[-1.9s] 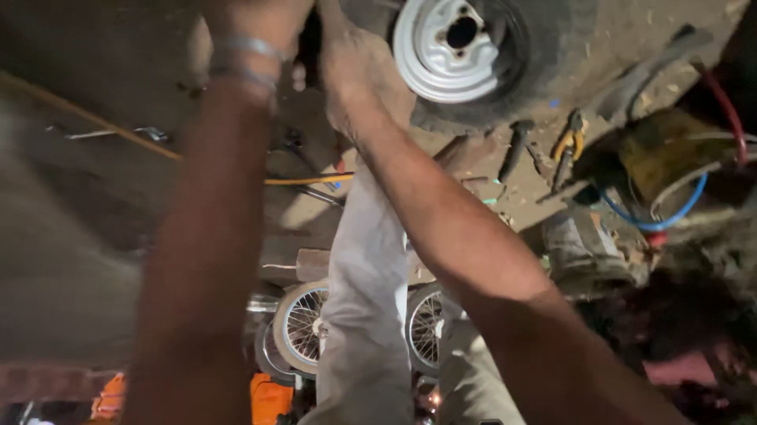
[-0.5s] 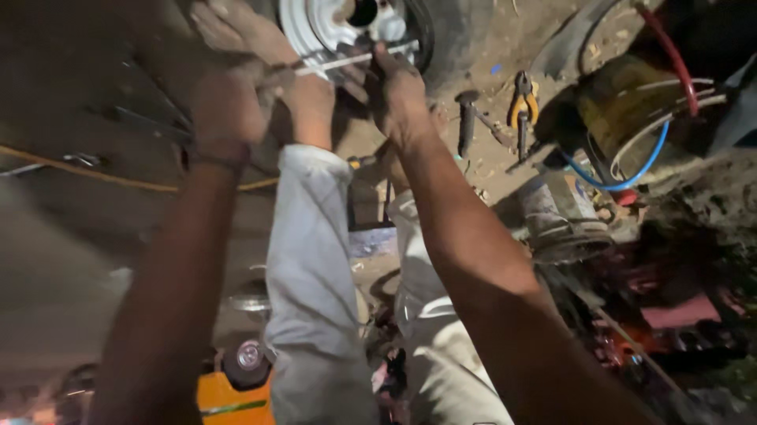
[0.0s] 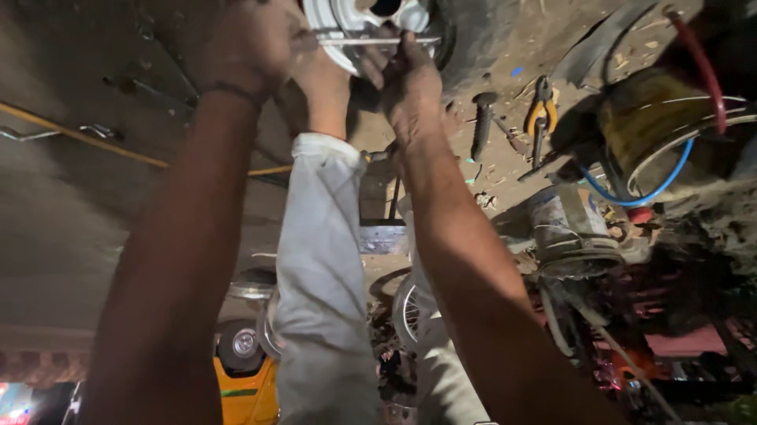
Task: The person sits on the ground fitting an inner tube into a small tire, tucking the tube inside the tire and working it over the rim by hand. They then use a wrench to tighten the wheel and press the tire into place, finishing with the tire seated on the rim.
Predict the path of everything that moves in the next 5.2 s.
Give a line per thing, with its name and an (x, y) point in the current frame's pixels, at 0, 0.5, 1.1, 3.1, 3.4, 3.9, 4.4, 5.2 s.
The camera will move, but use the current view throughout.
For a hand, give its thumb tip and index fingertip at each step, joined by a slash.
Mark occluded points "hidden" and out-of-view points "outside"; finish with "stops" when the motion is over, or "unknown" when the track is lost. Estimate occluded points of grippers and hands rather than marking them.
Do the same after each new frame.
small tire with silver rim: (384, 6) (384, 6) (384, 6) (393, 17) (373, 53) (402, 40) (378, 88) (378, 88)
long red-handled screwdriver: (349, 41) (358, 25) hidden (410, 214) (418, 225) (408, 222) (401, 209) (442, 210)
left hand: (304, 39)/(288, 38) (312, 19)/(300, 11) (422, 149)/(418, 125) outside (405, 85)/(394, 51) (373, 53)/(376, 43) (284, 73)/(280, 66) (290, 87)/(287, 92)
right hand: (412, 29)/(393, 20) (425, 5)/(399, 7) (413, 58)/(426, 81) (397, 234)/(394, 231) (406, 232)/(402, 231) (398, 230)/(397, 234) (392, 222)/(394, 223) (401, 257)/(408, 245)

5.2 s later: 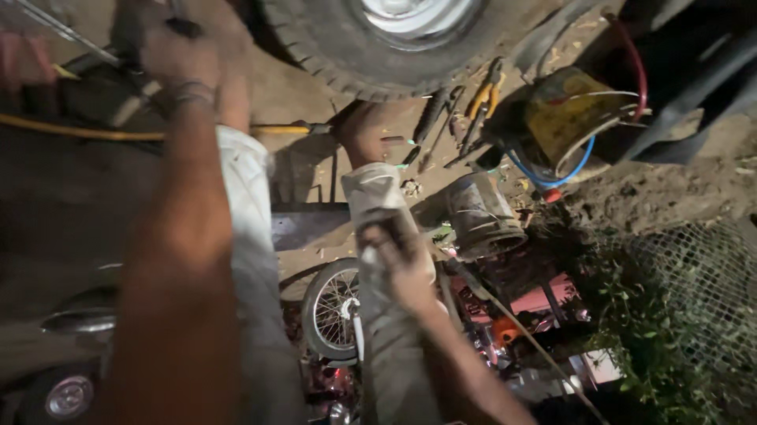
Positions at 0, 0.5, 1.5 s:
small tire with silver rim: (396, 12) (396, 12) (351, 17)
long red-handled screwdriver: (416, 183) (439, 180) (490, 172)
left hand: (190, 15)/(183, 22) outside (366, 64)/(367, 42)
right hand: (370, 240)/(372, 226) (348, 201)/(352, 192) (465, 208)/(492, 185)

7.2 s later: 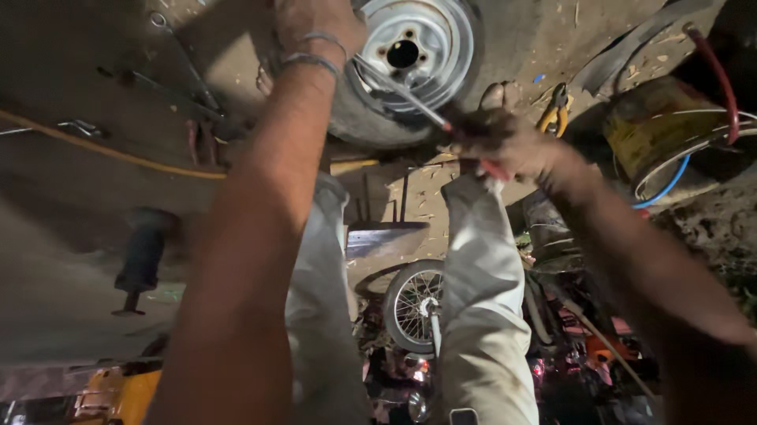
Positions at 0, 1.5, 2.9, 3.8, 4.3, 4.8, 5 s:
long red-handled screwdriver: (432, 116) (327, 60) (431, 60) (419, 122) (378, 143) (303, 133) (302, 93)
left hand: (356, 9)/outside outside/(328, 2) (346, 17)/outside (352, 25)/outside (357, 27)/outside (352, 29)/outside (350, 32)/outside
right hand: (457, 155)/(447, 144) (294, 140)/(285, 146) (454, 71)/(472, 62) (444, 153)/(430, 148) (380, 166)/(374, 168) (352, 139)/(352, 141) (464, 75)/(463, 77)

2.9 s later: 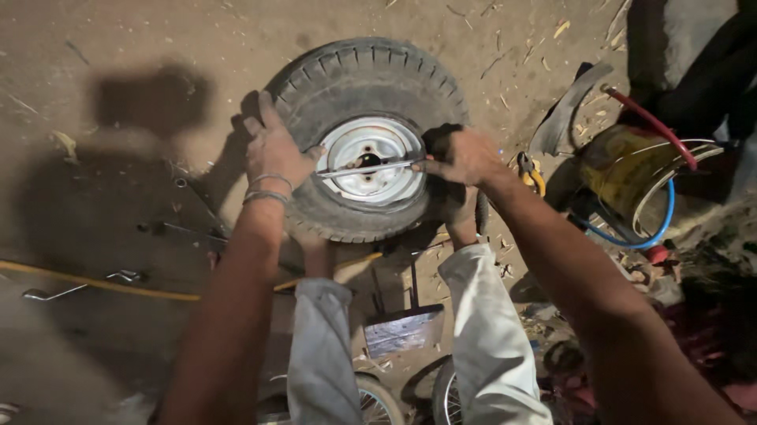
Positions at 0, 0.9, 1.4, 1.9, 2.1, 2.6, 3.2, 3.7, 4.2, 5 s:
long red-handled screwdriver: (396, 165) (398, 216) (354, 243) (297, 247) (297, 214) (369, 253) (523, 217) (408, 139) (434, 213) (408, 151)
left hand: (319, 150)/(254, 89) (324, 156)/(256, 93) (327, 156)/(261, 92) (325, 158)/(258, 91) (325, 160)/(259, 93) (331, 153)/(266, 89) (328, 158)/(270, 95) (324, 151)/(268, 88) (331, 158)/(269, 95) (327, 159)/(262, 100)
right hand: (417, 169)/(433, 158) (426, 238)/(414, 236) (359, 263)/(355, 266) (340, 243)/(341, 245) (430, 169)/(431, 171) (378, 290)/(388, 270) (540, 250)/(543, 229) (451, 178)/(452, 161) (458, 233)/(458, 222) (430, 156)/(440, 137)

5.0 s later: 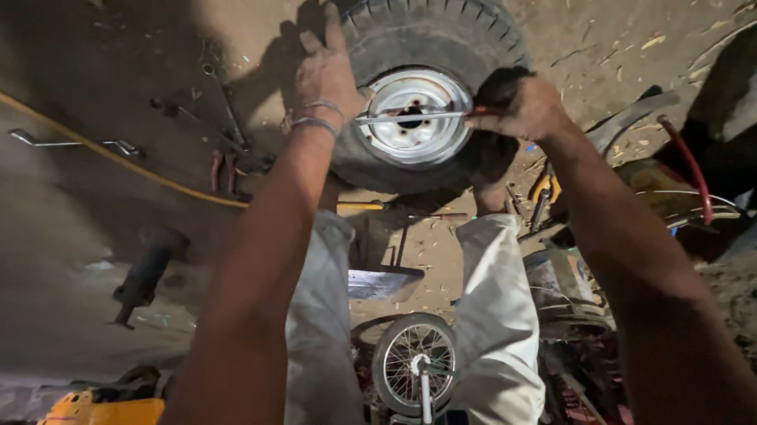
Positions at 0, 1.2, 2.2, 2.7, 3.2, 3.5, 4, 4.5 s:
long red-handled screwdriver: (450, 114) (335, 206) (453, 135) (443, 127) (429, 174) (388, 200) (381, 201) (376, 202)
left hand: (367, 95)/(323, 7) (382, 90)/(344, 14) (375, 87)/(340, 27) (377, 85)/(346, 44) (379, 89)/(342, 12) (384, 91)/(350, 18) (392, 91)/(362, 50) (382, 85)/(345, 38)
right hand: (471, 128)/(485, 111) (332, 223)/(335, 224) (469, 146)/(494, 132) (457, 141)/(483, 122) (440, 195)/(448, 204) (390, 226)/(397, 236) (393, 184)/(397, 186) (364, 243)/(368, 233)

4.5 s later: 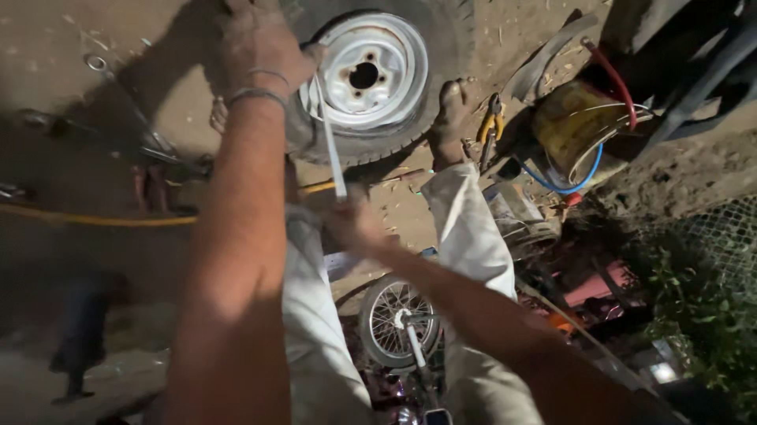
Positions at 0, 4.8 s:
small tire with silver rim: (363, 74) (392, 81)
long red-handled screwdriver: (337, 177) (449, 109)
left hand: (320, 46)/outside (406, 110)/(417, 88)
right hand: (336, 223)/(337, 211) (456, 133)/(457, 117)

